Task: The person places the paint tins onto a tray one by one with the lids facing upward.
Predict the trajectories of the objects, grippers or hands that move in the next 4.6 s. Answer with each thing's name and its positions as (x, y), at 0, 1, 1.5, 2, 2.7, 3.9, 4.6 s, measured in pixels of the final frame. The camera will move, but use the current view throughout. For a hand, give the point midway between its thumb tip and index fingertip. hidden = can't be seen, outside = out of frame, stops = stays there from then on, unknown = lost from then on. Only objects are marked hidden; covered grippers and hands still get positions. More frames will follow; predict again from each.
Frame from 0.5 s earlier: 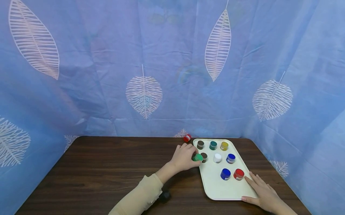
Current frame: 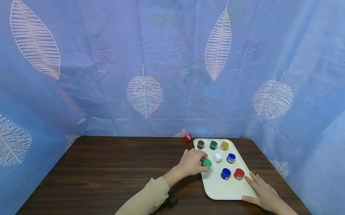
green paint tin: (206, 164) (211, 172) stops
left hand: (212, 164) (214, 173) (214, 173) (211, 167) (199, 148) (192, 137) (193, 138)

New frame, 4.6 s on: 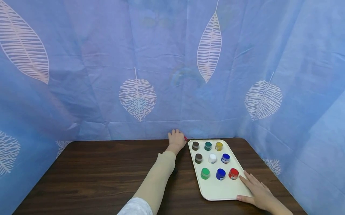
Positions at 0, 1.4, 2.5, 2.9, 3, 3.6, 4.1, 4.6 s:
red paint tin: (185, 139) (187, 146) (195, 159) (200, 170) (201, 173) (207, 181) (208, 187) hidden
left hand: (188, 140) (192, 146) (199, 160) (205, 170) (206, 173) (211, 183) (211, 188) unknown

